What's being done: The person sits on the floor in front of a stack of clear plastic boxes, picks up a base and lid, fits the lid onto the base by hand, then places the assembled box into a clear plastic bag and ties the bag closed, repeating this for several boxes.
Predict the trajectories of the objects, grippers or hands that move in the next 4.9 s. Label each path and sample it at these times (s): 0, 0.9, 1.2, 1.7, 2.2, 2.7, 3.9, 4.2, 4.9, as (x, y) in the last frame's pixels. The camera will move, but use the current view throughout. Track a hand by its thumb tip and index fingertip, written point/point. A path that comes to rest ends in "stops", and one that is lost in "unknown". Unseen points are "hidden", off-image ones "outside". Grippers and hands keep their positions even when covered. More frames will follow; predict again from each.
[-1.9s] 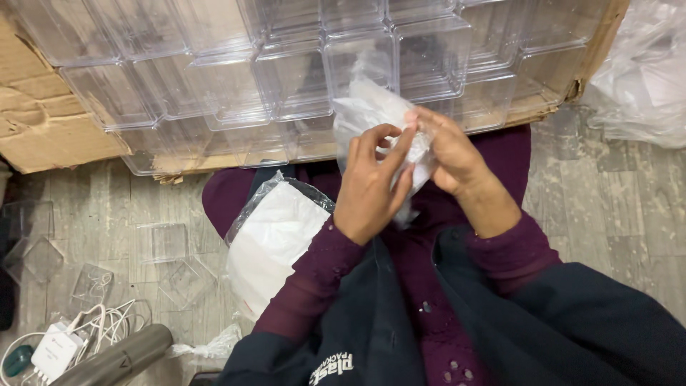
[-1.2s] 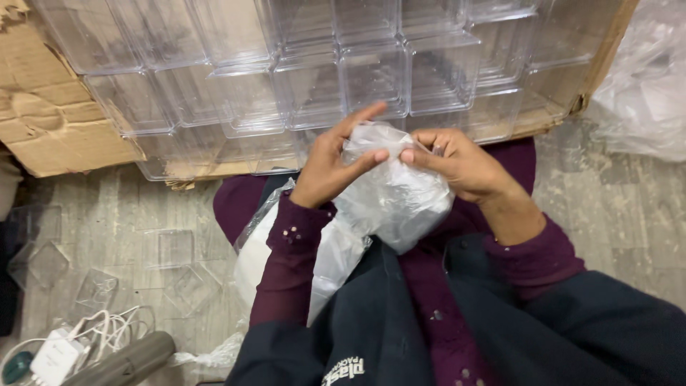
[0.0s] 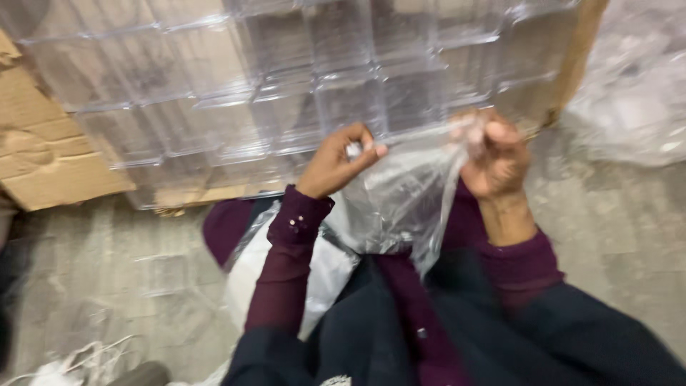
bunch of clear plastic bags: (359, 204) (356, 193) (359, 211) (391, 206) (368, 196) (349, 203) (342, 195) (321, 236) (322, 187)
clear plastic bag: (413, 188) (382, 156) (387, 237) (650, 101) hidden hidden hidden hidden hidden
clear plastic box: hidden (367, 127) (388, 248) (650, 101) hidden hidden hidden hidden hidden
clear plastic bag: hidden hidden hidden hidden hidden hidden (387, 180) (349, 228) (573, 140)
clear plastic box: hidden hidden hidden hidden hidden hidden (392, 170) (358, 242) (572, 137)
left hand: (378, 143)/(364, 149) (330, 97)/(328, 93) (402, 122)/(397, 119) (385, 134)/(398, 150) (356, 134)/(362, 140) (318, 140)/(331, 153) (360, 117)/(354, 110) (384, 120)/(368, 119) (273, 109)/(310, 125)
right hand: (492, 128)/(479, 137) (399, 86)/(397, 85) (424, 190)/(404, 190) outside (383, 165)/(382, 157) (378, 157)/(374, 169) (436, 122)/(399, 136) (407, 192)/(365, 155) (621, 113)/(639, 107)

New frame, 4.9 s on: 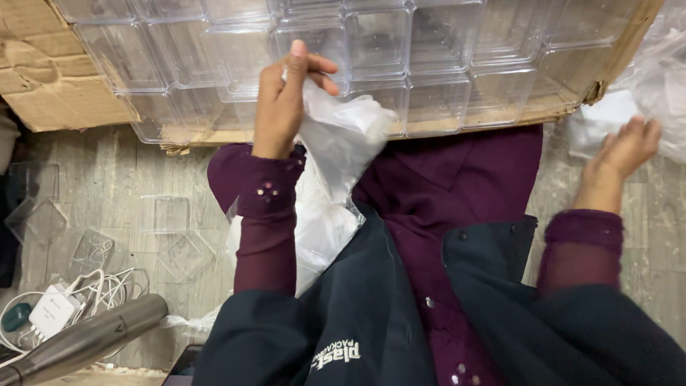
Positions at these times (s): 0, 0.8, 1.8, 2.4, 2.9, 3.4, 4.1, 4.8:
bunch of clear plastic bags: (338, 139) (390, 146) (363, 151) (359, 166) (319, 190) (308, 146) (377, 149) (388, 168)
clear plastic bag: (606, 123) (591, 136) stops
clear plastic box: (606, 120) (591, 140) stops
clear plastic bag: hidden hidden (394, 121) (388, 147) (374, 180) (322, 108) (425, 87) (605, 134)
clear plastic box: hidden hidden hidden hidden (316, 59) (315, 46) (430, 78) (617, 129)
left hand: (295, 44)/(332, 70) (383, 79)/(364, 90) (363, 62)/(364, 71) (367, 90)/(367, 84) (332, 123)/(320, 126) (275, 70)/(285, 32) (373, 68)/(368, 69) (385, 85)/(390, 107)
right hand: (666, 98)/outside (434, 101)/(426, 93) (446, 98)/(438, 93) (421, 87)/(419, 84) (443, 70)/(427, 95) (364, 57)/(343, 33) (439, 88)/(447, 74) (674, 143)/(665, 136)

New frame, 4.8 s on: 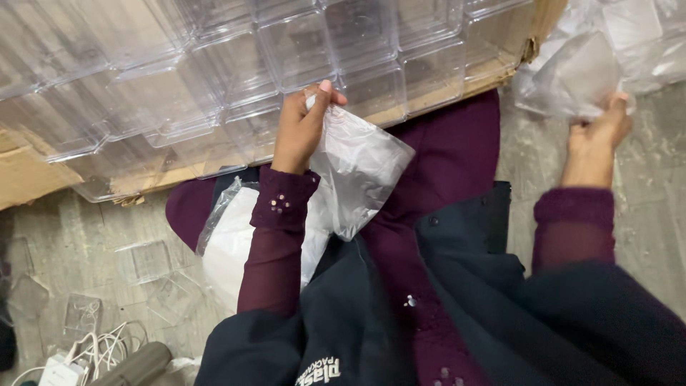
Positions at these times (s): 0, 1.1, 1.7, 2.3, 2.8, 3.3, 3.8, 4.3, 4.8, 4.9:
bunch of clear plastic bags: (354, 166) (340, 172) (303, 137) (300, 133) (232, 159) (289, 164) (289, 164) (326, 164) (353, 147) (353, 153)
clear plastic bag: hidden (357, 149) (316, 96) (321, 95) (227, 118) (310, 125) (311, 126) (617, 36) hidden hidden
clear plastic box: hidden hidden hidden hidden (178, 82) (286, 95) (320, 141) (623, 30) hidden hidden
left hand: (328, 82)/(342, 103) (299, 79)/(307, 101) (262, 62)/(262, 16) (273, 47)/(268, 18) (129, 85)/(118, 92) (222, 74)/(236, 74) (262, 30)/(257, 43) (296, 67)/(310, 83) (308, 55)/(335, 79) (314, 60)/(337, 77)
right hand: (637, 72)/(628, 66) (374, 94)/(376, 120) (344, 39)/(330, 8) (338, 37)/outside (220, 53)/(198, 35) (309, 34)/(299, 32) (314, 54)/(303, 84) outside/(675, 18) (395, 88)/(388, 58) (356, 115)/(353, 95)

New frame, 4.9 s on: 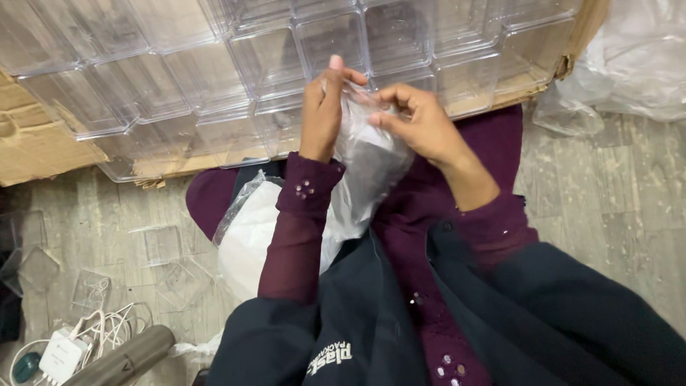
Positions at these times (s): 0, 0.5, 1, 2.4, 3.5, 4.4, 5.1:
bunch of clear plastic bags: (370, 155) (359, 178) (370, 174) (345, 177) (329, 154) (350, 178) (352, 186)
clear plastic bag: hidden hidden hidden (376, 130) (634, 107) (600, 162) (600, 162)
clear plastic box: hidden hidden hidden (363, 112) (635, 112) (594, 167) (594, 167)
left hand: (340, 63)/(360, 81) (340, 117)/(353, 128) (353, 94)/(354, 121) (324, 86)/(327, 79) (276, 78)/(304, 74) (333, 116)/(345, 123) (329, 124)/(327, 100)
right hand: (376, 119)/(375, 99) (380, 123)/(372, 117) (418, 96)/(405, 91) (394, 79)/(388, 74) (615, 102)/(651, 99) (386, 118)/(382, 123) (408, 118)/(391, 101)

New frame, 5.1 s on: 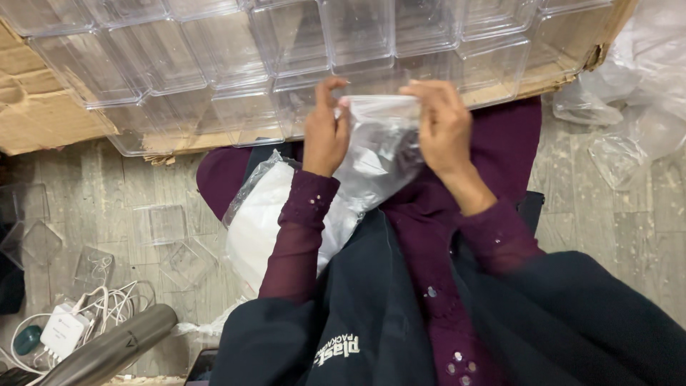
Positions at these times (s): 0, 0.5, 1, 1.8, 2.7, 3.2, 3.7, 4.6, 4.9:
bunch of clear plastic bags: (364, 172) (358, 182) (377, 158) (333, 159) (311, 164) (335, 167) (363, 169) (364, 178) (365, 177)
clear plastic bag: (383, 139) (398, 156) (589, 129) (616, 145) stops
clear plastic box: (375, 96) (406, 161) (594, 129) (615, 128) stops
clear plastic box: hidden hidden hidden (361, 83) (279, 78) (312, 87) (347, 76) (355, 86) (359, 85)
clear plastic lid: hidden hidden hidden hidden (377, 164) (424, 93) (380, 86) (390, 81) (391, 83)
left hand: (344, 107)/(343, 82) (383, 94)/(374, 101) (382, 85)/(381, 86) (293, 75)/(312, 90) (211, 83)/(284, 70) (261, 68)/(329, 71) (305, 58)/(361, 62) (332, 64)/(388, 79) (335, 65)/(370, 73)
right hand: (426, 105)/(410, 85) (440, 109)/(422, 111) (649, 141)/(620, 125) (346, 75)/(344, 48) (391, 146)/(385, 128) (435, 107)/(426, 100) (385, 132)/(401, 49) (383, 142)/(401, 23) (385, 144)/(402, 26)

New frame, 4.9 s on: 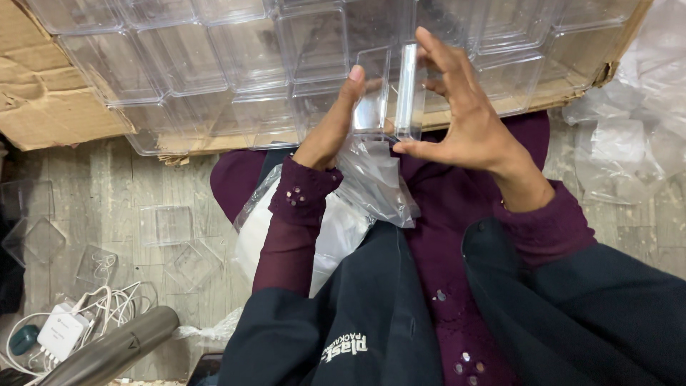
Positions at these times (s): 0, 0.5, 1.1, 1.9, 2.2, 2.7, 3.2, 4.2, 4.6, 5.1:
bunch of clear plastic bags: (375, 182) (378, 185) (370, 176) (385, 161) (387, 163) (374, 178) (392, 169) (412, 159) (420, 162) (434, 164)
clear plastic box: (375, 91) (382, 96) (393, 104) (411, 93) (411, 93) (411, 93) (407, 97) (515, 148) (647, 134) (637, 158)
clear plastic lid: (407, 90) (404, 96) (416, 108) hidden hidden hidden hidden hidden hidden hidden
clear plastic bag: hidden hidden hidden hidden (405, 124) (401, 163) (414, 153) (509, 153) (646, 134) (639, 161)
left hand: (352, 72)/(382, 82) (355, 77)/(384, 86) (355, 82)/(360, 84) (384, 99)/(391, 93) (387, 107)/(392, 93) (340, 114)/(348, 129) (376, 86)/(377, 63) (450, 101)/(449, 89) (449, 108)/(470, 91) (458, 115)/(469, 106)
right hand: (398, 150)/(421, 36) (398, 155)/(415, 45) (392, 151)/(430, 67) (414, 111)/(412, 101) (422, 108)/(423, 103) (455, 117)/(439, 140) (447, 92)/(432, 69) (552, 150)/(561, 115) (650, 130)/(658, 123) (469, 130)/(466, 124)

